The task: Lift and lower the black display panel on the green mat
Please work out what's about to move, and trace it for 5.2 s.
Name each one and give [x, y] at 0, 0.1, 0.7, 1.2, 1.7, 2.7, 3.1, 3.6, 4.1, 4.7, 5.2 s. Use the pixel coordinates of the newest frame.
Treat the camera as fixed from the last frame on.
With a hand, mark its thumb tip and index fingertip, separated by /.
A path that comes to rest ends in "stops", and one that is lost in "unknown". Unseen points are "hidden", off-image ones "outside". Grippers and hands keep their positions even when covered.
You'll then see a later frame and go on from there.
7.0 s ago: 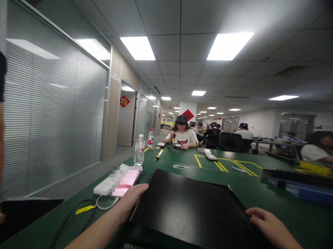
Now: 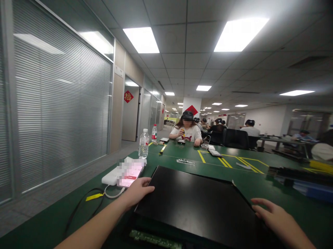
left hand: [156, 189]/[158, 186] [156, 190]/[159, 187] [157, 190]/[159, 187] [151, 186]/[153, 185] [151, 190]/[153, 190] [142, 168]/[139, 160] [141, 172]/[140, 160] [141, 171]/[137, 160] [140, 172]/[138, 162] [141, 172]/[137, 164] [129, 165]/[132, 162]
right hand: [252, 203]/[249, 204] [251, 204]/[248, 204] [253, 206]/[248, 207] [255, 211]/[250, 210] [256, 212]/[249, 210] [251, 205]/[247, 206] stops

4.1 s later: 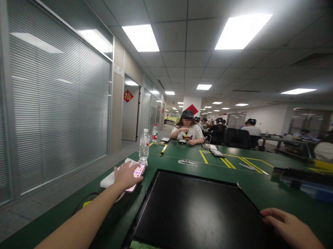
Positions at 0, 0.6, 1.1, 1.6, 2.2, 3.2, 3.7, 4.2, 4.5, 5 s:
left hand: [141, 176]/[138, 165] [142, 177]/[138, 168] [129, 170]/[132, 166] [124, 174]/[129, 171] [124, 174]/[132, 169] [122, 174]/[131, 169] [119, 175]/[129, 171] [120, 173]/[129, 172] [121, 172]/[130, 169] [121, 171]/[130, 170]

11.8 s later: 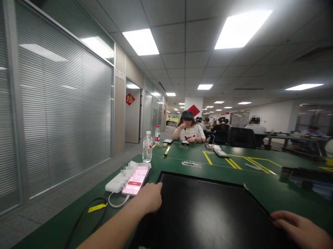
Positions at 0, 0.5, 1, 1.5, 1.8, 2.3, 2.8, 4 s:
black display panel: [203, 209] [203, 209] [207, 211] [206, 210] [207, 209] [207, 210] [208, 210] [210, 206]
black display bezel frame with circuit board: [203, 210] [203, 210] [207, 212] [206, 211] [207, 212] [207, 215] [209, 216] hidden
left hand: [158, 193]/[162, 186] [147, 205]/[162, 197] [151, 204]/[156, 197] [156, 195]/[152, 188] [159, 195]/[154, 184] [169, 199]/[164, 197] [158, 198]/[163, 196] [170, 196]/[169, 185]

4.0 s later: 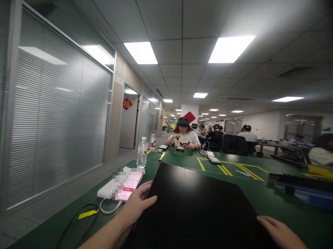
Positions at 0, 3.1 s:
left hand: [158, 195]/[159, 187] [156, 219]/[160, 211]

